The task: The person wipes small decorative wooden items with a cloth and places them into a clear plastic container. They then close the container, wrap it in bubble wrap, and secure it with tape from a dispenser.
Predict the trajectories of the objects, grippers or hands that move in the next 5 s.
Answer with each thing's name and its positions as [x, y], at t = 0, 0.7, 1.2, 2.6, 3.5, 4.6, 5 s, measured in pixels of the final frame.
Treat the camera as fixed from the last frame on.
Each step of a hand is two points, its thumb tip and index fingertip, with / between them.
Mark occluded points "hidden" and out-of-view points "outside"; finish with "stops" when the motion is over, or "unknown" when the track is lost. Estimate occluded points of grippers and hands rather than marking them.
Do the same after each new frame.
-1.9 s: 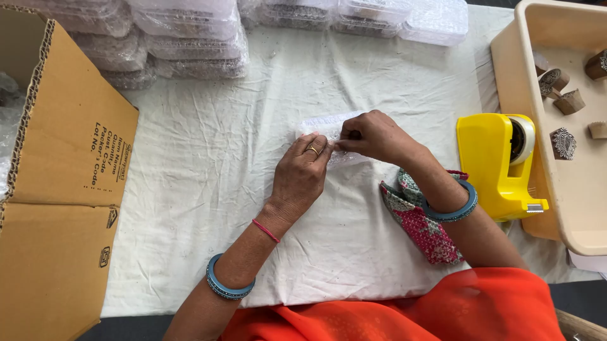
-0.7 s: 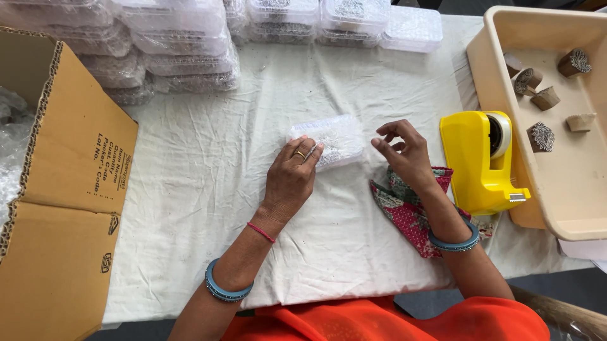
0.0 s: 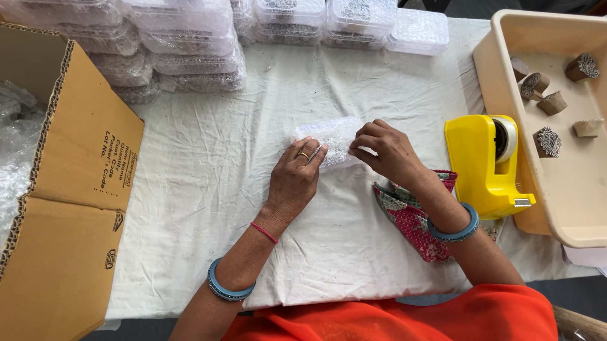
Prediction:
left hand: [316, 162]/[325, 147] [316, 161]/[325, 146] [310, 161]/[318, 142] [305, 159]/[296, 139] [303, 159]/[294, 137] [315, 160]/[304, 136] [309, 153]/[295, 124]
right hand: [351, 152]/[353, 148] [365, 169]/[348, 155] [425, 171]/[423, 160] [527, 192]/[526, 197] [501, 215]/[500, 217] [338, 148]/[366, 125] [360, 124]/[377, 98]

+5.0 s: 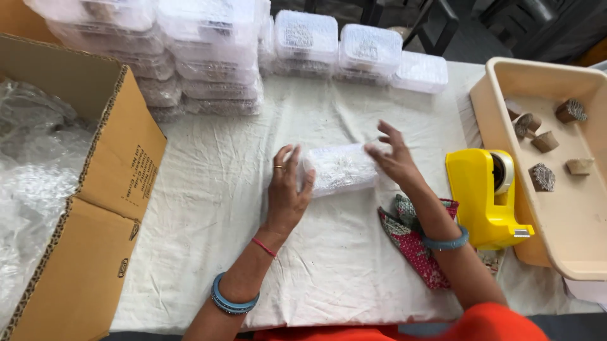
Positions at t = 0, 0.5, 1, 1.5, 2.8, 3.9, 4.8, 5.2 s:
bubble-wrapped clear plastic container: [340, 170] [335, 149] [325, 164] [329, 165] [324, 160] [331, 159] [335, 162] [344, 159]
left hand: [317, 172]/[304, 145] [298, 149]/[299, 139] [281, 138]/[285, 124] [301, 140]/[304, 129] [350, 207]/[358, 146] [348, 191]/[343, 141] [350, 194]/[350, 136] [355, 199]/[342, 130]
right hand: [364, 147]/[380, 124] [366, 165]/[372, 140] [363, 148]/[363, 130] [367, 146]/[359, 133] [392, 189]/[390, 183] [541, 237]/[532, 238] [494, 241]/[489, 244] [381, 175]/[382, 182]

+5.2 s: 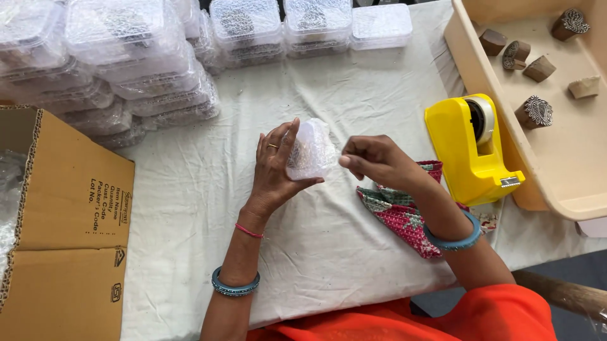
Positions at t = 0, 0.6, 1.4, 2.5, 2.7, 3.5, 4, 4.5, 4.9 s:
bubble-wrapped clear plastic container: [306, 150] [303, 148] [297, 155] [286, 161] [283, 158] [287, 161] [290, 163] [287, 159] [292, 159]
left hand: [327, 187]/[297, 120] [324, 183]/[294, 120] [317, 185]/[299, 128] [248, 145]/[250, 127] [226, 144]/[245, 127] [263, 155]/[255, 140] [269, 158]/[257, 137] [260, 150]/[259, 138] [262, 152]/[262, 140]
right hand: [343, 160]/[348, 166] [327, 151]/[332, 152] [360, 125]/[360, 132] [308, 160]/[312, 130] [304, 167]/[317, 126] [310, 171]/[322, 124] [313, 157]/[315, 141] [314, 156]/[321, 132] [307, 173]/[319, 133]

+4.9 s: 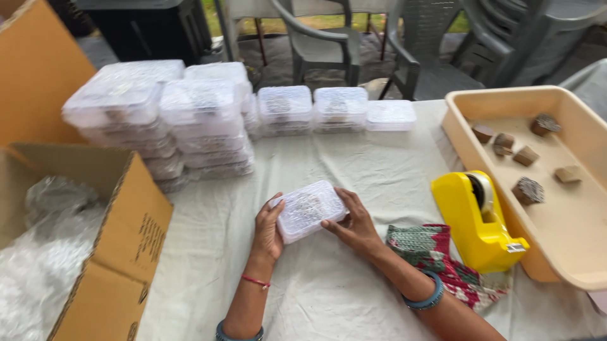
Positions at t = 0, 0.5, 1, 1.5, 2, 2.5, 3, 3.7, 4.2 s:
bubble-wrapped clear plastic container: [309, 210] [302, 216] [298, 216] [299, 217] [307, 218] [328, 196] [396, 100] stops
beige plastic tray: [541, 180] [541, 180] [560, 175] [564, 178] [552, 175] stops
left hand: [283, 202]/[283, 193] [282, 204]/[282, 196] [277, 206]/[279, 198] [278, 204]/[281, 197] [283, 204]/[286, 196] [274, 195]/[282, 189] [283, 202]/[290, 196] [285, 201]/[293, 198] [286, 204]/[294, 201]
right hand: [323, 222]/[334, 189] [344, 221]/[355, 187] [524, 251]/[530, 230] [557, 248]/[565, 246] [373, 234]/[370, 194] [342, 224]/[330, 178] [403, 128]/[403, 81] [394, 132]/[389, 90] [490, 129]/[494, 109]

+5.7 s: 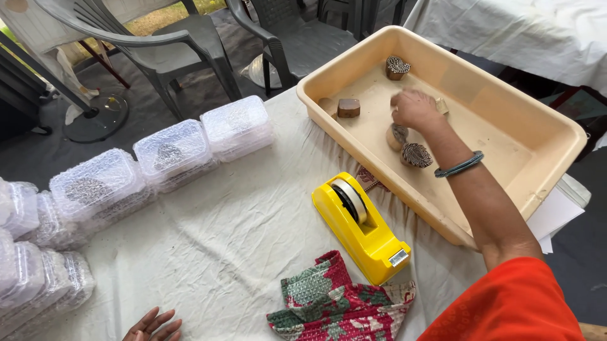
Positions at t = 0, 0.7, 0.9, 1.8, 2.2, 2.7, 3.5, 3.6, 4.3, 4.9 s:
pink and green patterned cloth: [337, 305] [337, 305] [337, 305] [343, 298] [286, 291] [249, 303] [234, 315] [239, 311] [248, 302] [241, 308]
owl-carved wooden block: [348, 108] [371, 122] [358, 149] [178, 339] [181, 340] outside [168, 332] [172, 329] [162, 334] [137, 326]
left hand: [139, 322]/[159, 306] [149, 321]/[165, 304] [163, 317]/[170, 297] [209, 325]/[190, 307] [215, 333]/[194, 307] [204, 332]/[188, 308] [165, 322]/[174, 288] [167, 319]/[170, 284] [171, 325]/[161, 290] [138, 323]/[137, 297]
right hand: [396, 114]/[392, 105] [370, 123]/[372, 115] [370, 129]/[359, 137] outside/[294, 282] [258, 300]/[233, 285] [213, 313]/[194, 302] [186, 336]/[175, 300] [191, 332]/[182, 303] [213, 302]/[216, 296] outside/[182, 317]

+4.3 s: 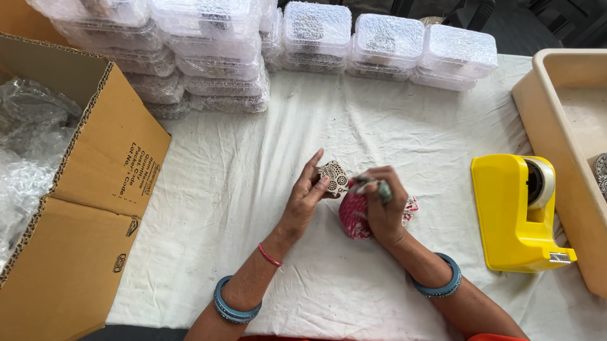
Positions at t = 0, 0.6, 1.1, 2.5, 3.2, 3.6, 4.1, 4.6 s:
pink and green patterned cloth: [365, 207] [359, 207] [361, 205] [356, 207] [355, 198] [357, 201] [365, 193] [360, 205]
owl-carved wooden block: [333, 178] [309, 160] [331, 178] [327, 181] [331, 181] [329, 180] [330, 174] [343, 183]
left hand: [328, 177]/[324, 149] [301, 160]/[297, 143] [314, 167]/[319, 159] [322, 171]/[331, 158] [336, 198]/[335, 163] [335, 197]/[331, 161] [337, 193]/[327, 150] [346, 205]/[344, 160]
right hand: [362, 185]/[360, 183] [327, 204]/[330, 179] [333, 198]/[345, 170] [350, 189]/[351, 180] [362, 178]/[358, 165] [351, 196]/[343, 184] [373, 178]/[367, 163] [360, 177]/[349, 165]

